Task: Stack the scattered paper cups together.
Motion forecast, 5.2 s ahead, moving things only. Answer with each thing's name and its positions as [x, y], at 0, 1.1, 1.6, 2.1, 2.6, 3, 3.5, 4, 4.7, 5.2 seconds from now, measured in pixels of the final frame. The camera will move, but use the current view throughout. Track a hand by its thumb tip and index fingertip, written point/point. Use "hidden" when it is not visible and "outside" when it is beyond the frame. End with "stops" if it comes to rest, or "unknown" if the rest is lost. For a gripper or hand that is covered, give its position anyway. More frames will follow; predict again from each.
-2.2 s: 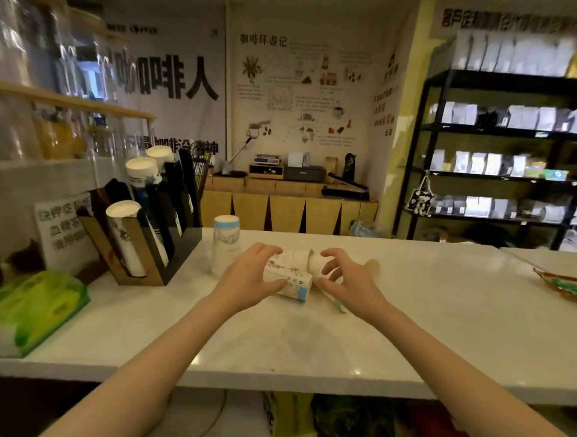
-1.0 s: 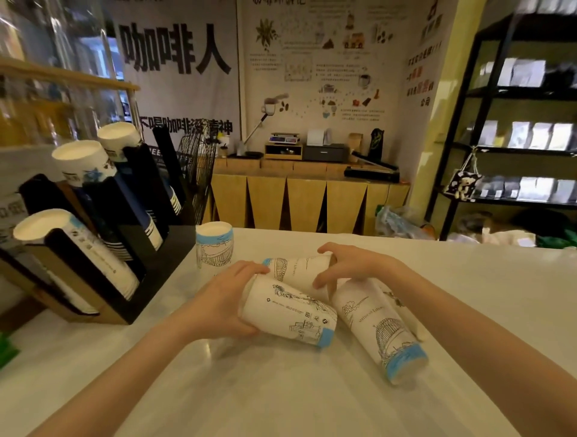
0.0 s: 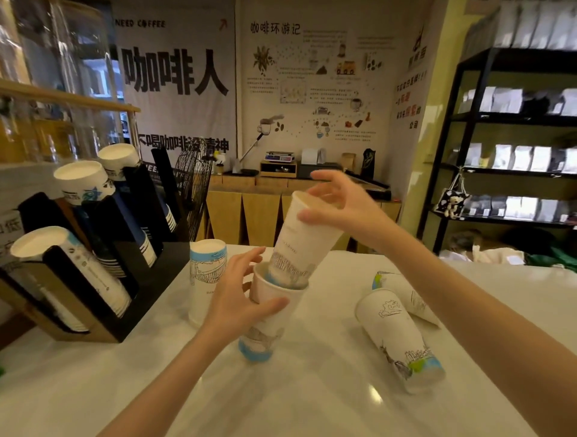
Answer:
paper cup with Statue of Liberty print: [398, 341] [398, 341] [424, 341] [424, 328] [363, 217] [271, 221] [265, 244] [269, 267] hidden hidden
paper cup with Statue of Liberty print: [410, 296] [412, 264] [411, 261] [410, 244] [383, 214] [342, 192] [311, 148] [272, 206] [259, 259] hidden
left hand: [287, 298]/[266, 247] [423, 319]/[420, 270] [436, 305]/[414, 292] [435, 295]/[417, 291] [362, 203]/[355, 168] [287, 215]/[287, 195] [275, 250]/[280, 238] [273, 281]/[269, 265] [270, 297]/[241, 240] [276, 292]/[267, 245]
right hand: [296, 209]/[309, 170] [408, 265]/[417, 247] [426, 281]/[421, 246] [418, 268]/[424, 233] [389, 203]/[404, 193] [364, 172]/[370, 172] [345, 124]/[345, 119] [279, 175]/[286, 153] [241, 280]/[248, 236] [268, 330]/[263, 267]

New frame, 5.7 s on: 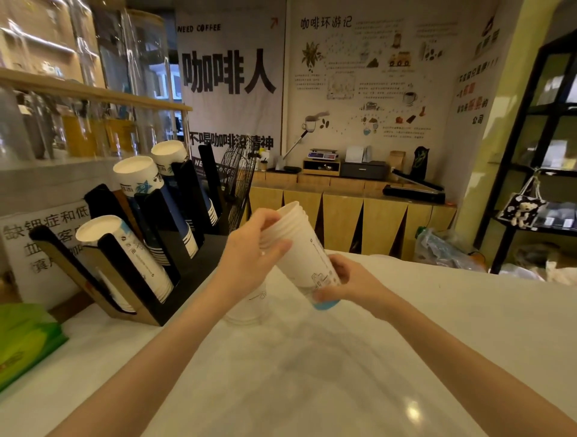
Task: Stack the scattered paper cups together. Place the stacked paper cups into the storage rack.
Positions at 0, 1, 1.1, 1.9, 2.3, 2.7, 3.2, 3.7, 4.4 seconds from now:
white paper cup with blue base: [305, 263] [247, 231] [245, 244] [243, 264] [242, 249] [186, 158] [73, 143] [88, 199] [95, 219]
short stack of blue-banded paper cups: [248, 302] [248, 302] [248, 302] [250, 313] [247, 304] [171, 230] [28, 217] hidden hidden
left hand: [291, 240]/[287, 217] [256, 266]/[230, 248] [255, 279]/[230, 261] [258, 298]/[234, 274] [252, 288]/[235, 261] [193, 204]/[169, 176] [78, 198]/[71, 158] [88, 254]/[96, 213] [99, 230]/[64, 173]
right hand: [310, 297]/[311, 261] [237, 218]/[251, 185] [235, 234]/[249, 200] [244, 285]/[249, 267] [243, 271]/[254, 253] [182, 182]/[198, 163] [43, 174]/[87, 142] [65, 222]/[98, 197] [124, 224]/[136, 236]

